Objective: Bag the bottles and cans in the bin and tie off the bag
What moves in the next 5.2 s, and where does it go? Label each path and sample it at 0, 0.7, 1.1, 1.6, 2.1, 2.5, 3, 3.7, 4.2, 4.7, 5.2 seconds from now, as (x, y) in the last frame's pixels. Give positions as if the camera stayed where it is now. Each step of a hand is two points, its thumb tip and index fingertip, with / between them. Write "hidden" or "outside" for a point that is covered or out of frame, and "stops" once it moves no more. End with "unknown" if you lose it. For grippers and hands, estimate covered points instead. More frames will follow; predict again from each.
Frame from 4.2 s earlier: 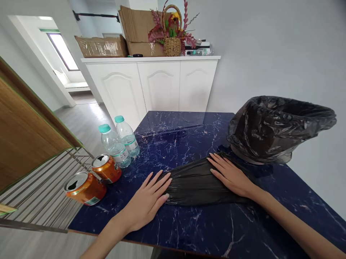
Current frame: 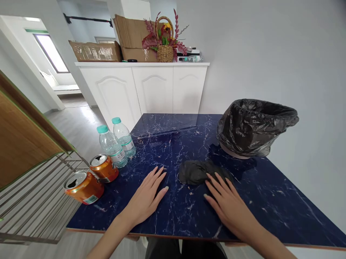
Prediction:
flat black plastic bag: (201, 173) (261, 180) (260, 181) (265, 182) (265, 182) (265, 182) (265, 182) (265, 182) (265, 182) (265, 182) hidden
mauve waste bin: (251, 133) (251, 133) (251, 133) (251, 133) (251, 133) (251, 133) (251, 133) (246, 130) (238, 127) (192, 136) (184, 147)
black bin liner: (254, 127) (254, 127) (254, 127) (254, 127) (254, 127) (254, 127) (254, 127) (249, 124) (240, 122) (192, 131) (183, 142)
left hand: (166, 191)/(169, 174) (167, 190)/(168, 174) (166, 191)/(168, 175) (169, 201)/(171, 179) (168, 201)/(170, 179) (165, 201)/(168, 178) (163, 198)/(167, 179) (159, 197)/(163, 178) stops
right hand: (206, 198)/(202, 181) (274, 186)/(272, 172) (263, 190)/(256, 175) (222, 208)/(215, 190) (221, 207)/(215, 188) (220, 208)/(214, 188) (245, 179)/(236, 167) (253, 117)/(256, 121) (245, 117)/(248, 121) (196, 129)/(206, 135) (203, 148)/(198, 147)

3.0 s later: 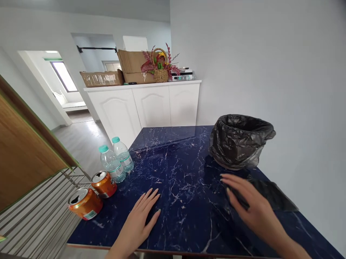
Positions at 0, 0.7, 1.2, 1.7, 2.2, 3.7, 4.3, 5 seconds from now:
mauve waste bin: (238, 144) (235, 144) (226, 143) (182, 155) (173, 170) (171, 165) stops
black bin liner: (240, 140) (237, 139) (227, 138) (182, 150) (172, 163) (171, 159) stops
clear bottle with teal cap: (123, 155) (123, 155) (123, 155) (123, 155) (123, 155) (162, 126) (162, 143) (159, 147)
left hand: (158, 213)/(162, 194) (155, 212)/(159, 194) (155, 213)/(157, 195) (155, 214)/(157, 197) (155, 215)/(157, 195) (155, 123)/(149, 114) (160, 138)/(159, 136) (164, 146)/(163, 146)
right hand: (229, 193)/(221, 182) (235, 135)/(240, 137) (227, 135)/(233, 138) (182, 149)/(192, 154) (185, 167)/(182, 166) (196, 143)/(198, 150) (191, 147)/(193, 152) (191, 146)/(194, 152)

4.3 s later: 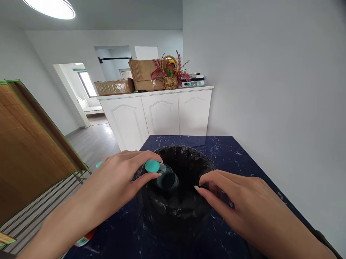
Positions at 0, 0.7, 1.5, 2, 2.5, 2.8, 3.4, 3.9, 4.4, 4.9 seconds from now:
clear bottle with teal cap: (163, 176) (160, 175) (155, 181) stops
clear bottle with teal cap: (101, 167) (101, 167) (101, 167) (110, 185) (139, 155) (175, 197) (173, 195) stops
orange soda can: (96, 214) (96, 214) (96, 214) (96, 214) (96, 214) (96, 214) (103, 207) (115, 153) (184, 179) (184, 179)
left hand: (160, 171)/(160, 162) (167, 174)/(166, 171) (138, 161)/(150, 162) (107, 168)/(108, 160) (128, 160)/(127, 136) (169, 193)/(176, 171) (106, 199)/(105, 188) (111, 162)/(98, 140) (124, 177)/(121, 155) (92, 217)/(92, 206)
right hand: (201, 187)/(203, 192) (201, 187)/(205, 192) (200, 193)/(202, 196) (200, 198)/(202, 201) (201, 199)/(201, 198) (201, 200)/(202, 200) (198, 201)/(197, 199) (198, 200)/(197, 197) stops

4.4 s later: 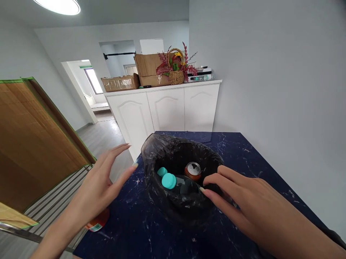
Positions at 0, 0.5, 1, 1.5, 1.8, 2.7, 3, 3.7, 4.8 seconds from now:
black bin liner: (182, 180) (182, 180) (182, 180) (182, 180) (182, 180) (182, 180) (182, 180) (185, 184) (194, 170)
clear bottle with teal cap: (182, 187) (182, 187) (182, 187) (182, 187) (182, 187) (182, 187) (182, 187) (182, 187) (166, 169)
orange soda can: (98, 221) (97, 218) (153, 152) (186, 170) stops
left hand: (134, 169)/(130, 148) (104, 206)/(103, 195) (139, 144)/(144, 135) (127, 147)/(133, 143) (142, 170)/(141, 168) (145, 182)/(145, 174) (145, 182)/(145, 174) (148, 182)/(147, 177) (139, 147)/(138, 147)
right hand: (208, 193)/(205, 191) (205, 192)/(203, 190) (207, 194)/(204, 191) (206, 192)/(205, 190) (206, 193)/(204, 191) (213, 148)/(215, 148) (212, 144)/(207, 147) (214, 149)/(207, 155) unknown

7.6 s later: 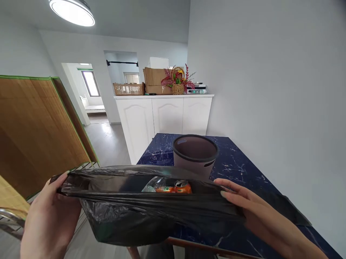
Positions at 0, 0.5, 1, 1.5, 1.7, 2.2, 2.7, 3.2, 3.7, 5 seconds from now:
black bin liner: (146, 205) (144, 225) (158, 229) (174, 220) (174, 220) (173, 223) (175, 226) (175, 228) (176, 228) (172, 222)
orange soda can: (174, 189) (181, 201) (190, 216) hidden hidden hidden hidden hidden hidden hidden
right hand: (222, 189)/(213, 181) (226, 228)/(239, 243) (252, 207)/(247, 218) (232, 196)/(224, 207) (196, 211)/(194, 217) (187, 212)/(184, 215) (188, 213)/(187, 218) (189, 212)/(189, 220) (189, 211)/(190, 222) (176, 187)/(175, 184)

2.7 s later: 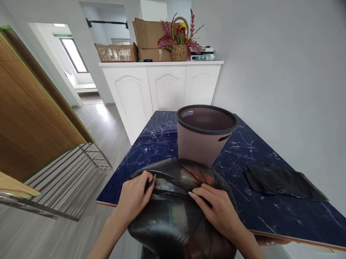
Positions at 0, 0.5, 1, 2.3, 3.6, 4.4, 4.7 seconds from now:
black bin liner: (177, 209) (178, 210) (178, 210) (176, 212) (169, 212) (172, 215) (171, 213)
left hand: (152, 178)/(149, 184) (154, 179)/(152, 184) (155, 179)/(153, 183) (159, 188)/(176, 170) (158, 190)/(165, 183) (168, 186)/(162, 187) (159, 179)/(155, 181)
right hand: (192, 194)/(190, 198) (193, 193)/(193, 201) (193, 192)/(195, 202) (180, 168)/(177, 164) (158, 181)/(156, 169) (152, 167)/(129, 173) (156, 197)/(150, 186)

